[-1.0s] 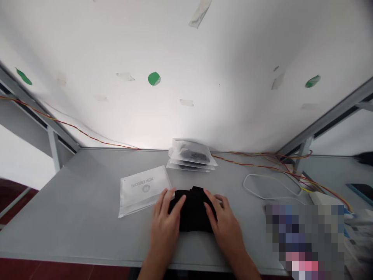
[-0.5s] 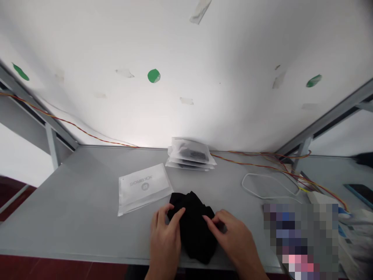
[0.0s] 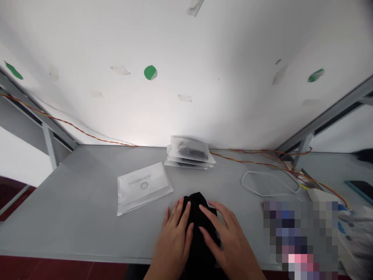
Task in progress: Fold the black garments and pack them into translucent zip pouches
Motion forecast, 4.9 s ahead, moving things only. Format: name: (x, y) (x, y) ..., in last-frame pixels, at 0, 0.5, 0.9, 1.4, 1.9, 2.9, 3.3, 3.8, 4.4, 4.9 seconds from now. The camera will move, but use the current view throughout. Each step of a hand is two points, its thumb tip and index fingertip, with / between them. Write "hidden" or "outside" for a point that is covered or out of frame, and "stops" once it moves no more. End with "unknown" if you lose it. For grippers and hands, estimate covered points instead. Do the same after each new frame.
black garment: (197, 229) (197, 226) (205, 231) (203, 235) (202, 239) (194, 228) (189, 222) (187, 212) (187, 209) (182, 216)
translucent ROCKBROS zip pouch: (143, 187) (143, 187) (143, 187) (149, 191) (160, 202) (161, 205) (160, 204) (161, 198) (165, 198) (158, 204)
left hand: (189, 224)/(191, 202) (186, 226)/(181, 205) (174, 237)/(181, 224) (145, 209)/(149, 208) (163, 219)/(165, 223) (171, 228)/(171, 240) (173, 226)/(175, 239) (171, 225)/(173, 236) (170, 227)/(174, 237) (171, 230)/(174, 238)
right hand: (203, 228)/(200, 212) (198, 217)/(200, 196) (200, 218)/(198, 200) (200, 217)/(199, 200) (197, 224)/(192, 214) (194, 201)/(193, 194) (187, 216)/(195, 190) (184, 206)/(192, 191) (185, 197)/(190, 189) (175, 205)/(174, 192)

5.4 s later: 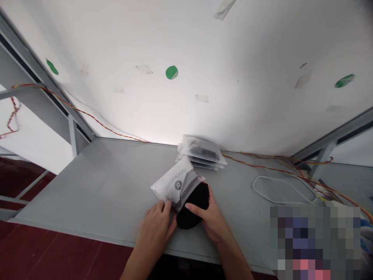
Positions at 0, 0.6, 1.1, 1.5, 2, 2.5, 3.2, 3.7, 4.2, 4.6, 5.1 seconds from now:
black garment: (192, 202) (191, 199) (196, 198) (186, 197) (186, 204) (188, 206) (187, 204) (182, 220) (181, 224) (188, 236) (189, 243)
translucent ROCKBROS zip pouch: (177, 184) (179, 181) (182, 186) (169, 196) (179, 208) (180, 201) (176, 204) (175, 223) (179, 230) (188, 242) (189, 247)
left hand: (171, 213)/(171, 211) (173, 212)/(175, 210) (176, 220)/(180, 227) (180, 229)/(178, 238) (182, 219)/(176, 192) (189, 228)/(188, 188) (186, 206)/(186, 184) (175, 201)/(174, 187) (173, 203)/(170, 205) (180, 228)/(181, 212) (180, 215)/(172, 230)
right hand: (188, 202)/(198, 179) (191, 197)/(198, 183) (190, 193)/(205, 183) (179, 192)/(180, 181) (190, 188)/(186, 180) (187, 196)/(183, 192) (194, 218)/(193, 208) (192, 207)/(188, 192) (193, 217)/(192, 206) (200, 220)/(199, 218) (203, 212)/(204, 223)

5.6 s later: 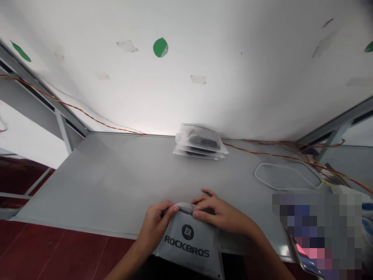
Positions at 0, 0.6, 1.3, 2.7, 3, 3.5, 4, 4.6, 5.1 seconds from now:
black garment: (188, 236) (189, 232) (190, 233) (203, 235) (203, 232) (211, 225) (201, 203) (199, 205) (199, 202)
translucent ROCKBROS zip pouch: (188, 239) (190, 237) (191, 236) (204, 240) (205, 236) (212, 229) (208, 202) (204, 203) (200, 198)
left hand: (178, 205)/(175, 218) (179, 213)/(174, 201) (178, 211)/(173, 209) (220, 194)/(215, 198) (214, 198)/(208, 199) (207, 208)/(205, 196) (181, 201)/(196, 200) (194, 206)/(204, 199) (192, 203)/(200, 202)
right hand: (192, 215)/(193, 222) (204, 204)/(199, 192) (204, 202)/(202, 202) (217, 196)/(219, 189) (220, 194)/(226, 190) (234, 193)/(240, 195) (246, 203)/(251, 206) (219, 204)/(219, 205) (221, 203)/(217, 206)

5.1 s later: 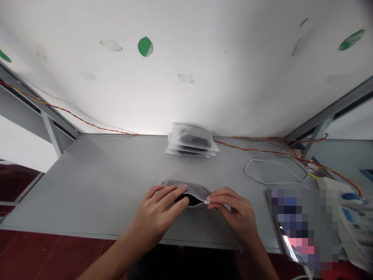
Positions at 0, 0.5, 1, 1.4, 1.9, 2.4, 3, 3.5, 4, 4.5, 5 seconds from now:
black garment: (189, 200) (194, 194) (200, 201) (196, 202) (197, 205) (196, 208) (189, 193) (181, 185) (181, 184) (181, 188) (180, 194)
translucent ROCKBROS zip pouch: (191, 196) (189, 194) (200, 200) (197, 201) (197, 205) (196, 208) (188, 193) (182, 184) (181, 185) (180, 189) (179, 192)
left hand: (181, 201)/(190, 200) (205, 201)/(206, 201) (165, 199)/(170, 203) (168, 203)/(169, 200) (186, 210)/(189, 202) (183, 197)/(185, 199) (181, 211)/(186, 195) (152, 199)/(156, 184) (196, 208)/(200, 206) (203, 210)/(203, 214) (163, 208)/(165, 215)
right hand: (210, 200)/(206, 203) (212, 202)/(208, 204) (232, 193)/(230, 194) (229, 202)/(227, 193) (210, 217)/(207, 196) (209, 200)/(205, 201) (200, 212)/(202, 225) (208, 206)/(212, 210) (211, 200)/(207, 202) (213, 210)/(210, 216) (216, 203)/(217, 212)

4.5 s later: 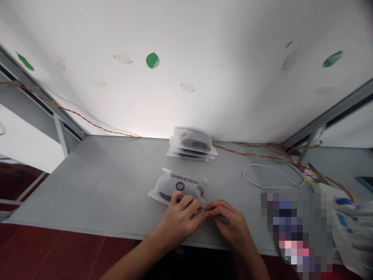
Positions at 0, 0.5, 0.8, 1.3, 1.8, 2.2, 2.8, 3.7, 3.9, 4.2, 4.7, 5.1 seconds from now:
black garment: (180, 189) (178, 194) (184, 192) (188, 202) (187, 210) (222, 207) (207, 192) (210, 198) (218, 201) (208, 198) (196, 196) (176, 193)
translucent ROCKBROS zip pouch: (180, 189) (179, 192) (186, 191) (187, 203) (186, 210) (160, 191) (150, 181) (133, 160) stops
left hand: (201, 210)/(201, 213) (163, 206)/(165, 213) (154, 206)/(155, 214) (169, 190)/(168, 195) (168, 202)/(163, 210) (144, 186)/(140, 195) (164, 200)/(166, 183) (210, 215)/(211, 194) (213, 214)/(216, 197) (197, 209)/(193, 183) (186, 213)/(183, 190) (128, 196)/(125, 178)
right hand: (210, 211)/(208, 216) (213, 204)/(215, 212) (220, 198)/(223, 205) (209, 204)/(206, 207) (198, 207)/(195, 206) (233, 204)/(233, 206) (231, 197)/(225, 196) (224, 196)/(224, 190) (232, 199)/(230, 195) (214, 204)/(211, 186) (205, 204)/(200, 188) (208, 202)/(202, 188)

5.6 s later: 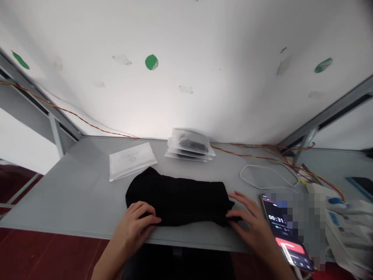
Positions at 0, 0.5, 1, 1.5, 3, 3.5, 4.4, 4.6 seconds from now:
black garment: (178, 200) (184, 217) (182, 201) (189, 219) stops
translucent zip pouch with white label: (191, 141) (191, 141) (191, 141) (190, 144) (184, 191) (201, 194) (204, 218) (200, 221)
left hand: (158, 221)/(159, 222) (160, 181)/(166, 175) (175, 200)/(180, 184) (170, 156)/(171, 145) (209, 211)/(211, 210) (175, 207)/(179, 211) (184, 214)/(180, 217) (182, 216)/(178, 224)
right hand: (229, 221)/(229, 221) (226, 192)/(216, 183) (203, 195)/(201, 181) (212, 157)/(211, 151) (219, 213)/(214, 213) (235, 205)/(229, 206) (220, 201)/(211, 204) (208, 206)/(204, 209)

